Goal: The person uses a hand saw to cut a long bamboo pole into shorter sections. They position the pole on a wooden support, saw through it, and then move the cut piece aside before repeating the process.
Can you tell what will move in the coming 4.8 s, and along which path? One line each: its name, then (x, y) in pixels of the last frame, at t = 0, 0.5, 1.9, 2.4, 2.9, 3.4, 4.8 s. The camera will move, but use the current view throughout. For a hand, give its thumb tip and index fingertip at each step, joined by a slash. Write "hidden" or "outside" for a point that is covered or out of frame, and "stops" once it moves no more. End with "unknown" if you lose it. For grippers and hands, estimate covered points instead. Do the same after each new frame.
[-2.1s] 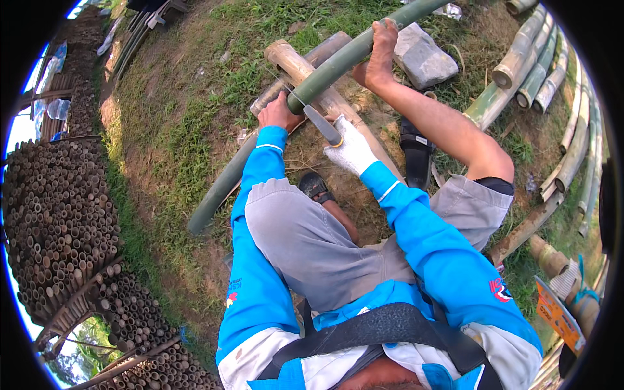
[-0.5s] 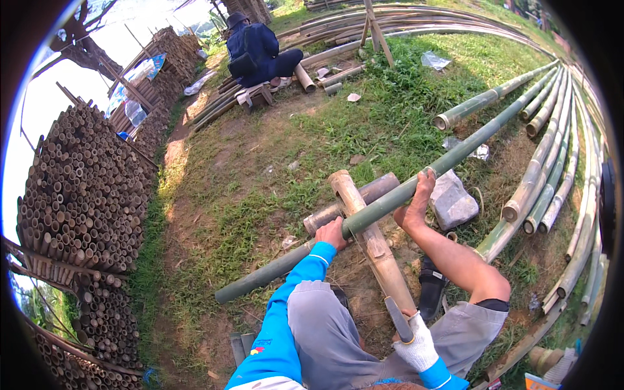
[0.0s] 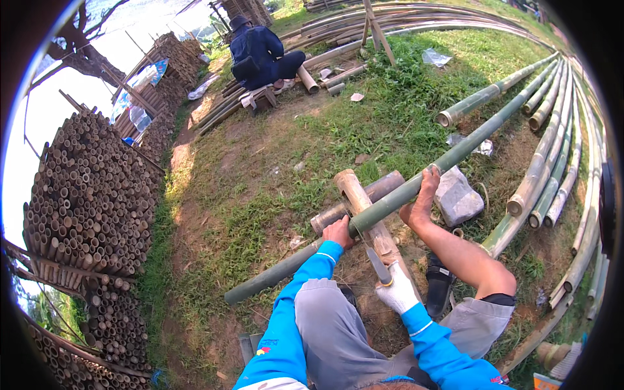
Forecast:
hand saw with black and yellow handle: (369, 249) (366, 239) (366, 233) (355, 252) (344, 245) (353, 258) (353, 253)
short green bamboo section: (283, 270) (286, 268) (276, 269) (228, 331) (238, 360) (254, 363) (250, 357)
left hand: (353, 239)/(346, 222) (355, 237)/(349, 220) (345, 246)/(338, 227) (305, 268)/(293, 244) (246, 321)/(232, 311) (257, 336)/(235, 328) (318, 331)/(310, 323)
right hand: (377, 285)/(384, 266) (374, 271)/(381, 253) (373, 264)/(376, 244) (364, 305)/(365, 293) (385, 278)/(388, 264) (396, 209)/(399, 194) (379, 288)/(382, 275)

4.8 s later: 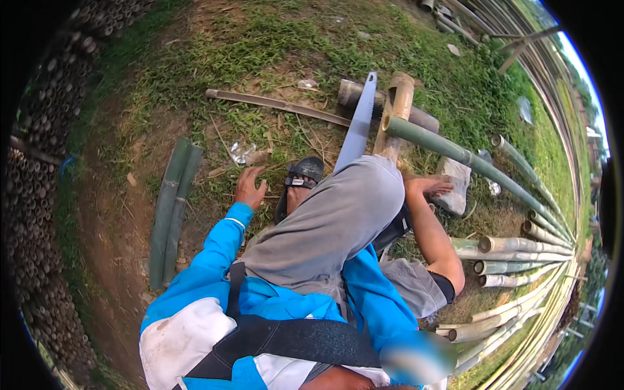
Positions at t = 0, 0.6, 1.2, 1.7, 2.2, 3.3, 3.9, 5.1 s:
hand saw with black and yellow handle: (356, 136) (442, 145) (501, 220) (491, 209) (460, 177) (463, 181) (486, 209) (457, 159)
long green bamboo pole: (478, 166) (478, 166) (478, 168) (444, 148) (416, 137) (436, 142) (458, 158) (470, 162)
thin brown bamboo strip: (283, 105) (283, 105) (283, 105) (283, 105) (226, 90) (322, 105) (350, 106) (306, 91)
left hand: (263, 179)/(261, 165) (365, 131)/(365, 108) (380, 136)/(382, 113) (260, 101)/(264, 80) (268, 122)/(273, 107) (317, 115)/(334, 99) (341, 111)/(344, 96) (311, 112)/(312, 88)
right hand: (352, 184)/(360, 176) (421, 201)/(430, 189) (467, 241)/(476, 237) (464, 235)/(472, 230) (446, 215)/(452, 209) (453, 220)/(458, 214) (462, 238)/(469, 232) (417, 206)/(436, 195)

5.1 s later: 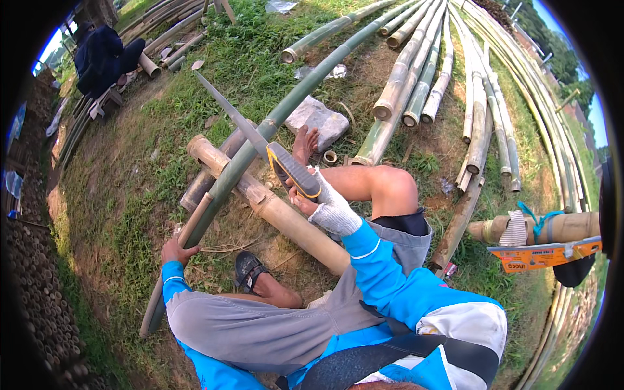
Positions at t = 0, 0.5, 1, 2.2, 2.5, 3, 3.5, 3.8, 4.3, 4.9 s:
hand saw with black and yellow handle: (259, 142) (226, 200) (231, 196) (223, 182) (256, 207) (217, 184) (266, 228) (222, 187) (265, 226) (270, 232)
long green bamboo pole: (285, 107) (257, 134) (247, 152) (239, 159) (234, 166) (238, 158) stops
thin brown bamboo strip: (176, 252) (165, 272) (169, 265) (169, 258) (167, 262) (161, 260) (198, 248) stops
left hand: (199, 248)/(181, 236) (203, 246)/(185, 236) (216, 233)/(197, 218) (220, 222)/(201, 208) (220, 222)/(201, 209) (195, 204)/(177, 200) (221, 220)/(205, 203) stops
right hand: (293, 206)/(293, 175) (270, 246)/(265, 224) (276, 240)/(271, 220) (259, 214)/(253, 194) (298, 242)/(290, 219) (246, 211)/(238, 188) (317, 272)/(306, 244) (257, 219)/(248, 195) (311, 267)/(299, 242) (320, 276)/(308, 249)

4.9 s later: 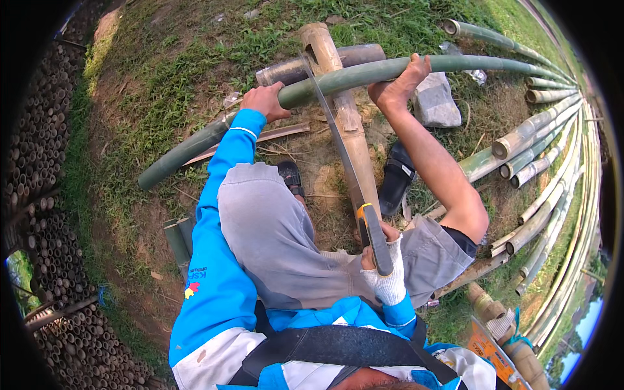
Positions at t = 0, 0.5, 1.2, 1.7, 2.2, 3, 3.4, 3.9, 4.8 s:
hand saw with black and yellow handle: (348, 171) (340, 154) (345, 170) (329, 110) (326, 81) (338, 132) (328, 107) (356, 170) (327, 87)
long green bamboo pole: (361, 75) (357, 74) (357, 73) (362, 74) (366, 75) (360, 78) (357, 75) (357, 80) (373, 79)
right hand: (365, 247)/(375, 216) (358, 221)/(367, 192) (363, 239)/(372, 210) (343, 171)/(350, 142) (341, 132)/(348, 107) (346, 177)/(357, 152) (345, 166)/(353, 139) (372, 233)/(381, 207) (339, 135)/(347, 113)

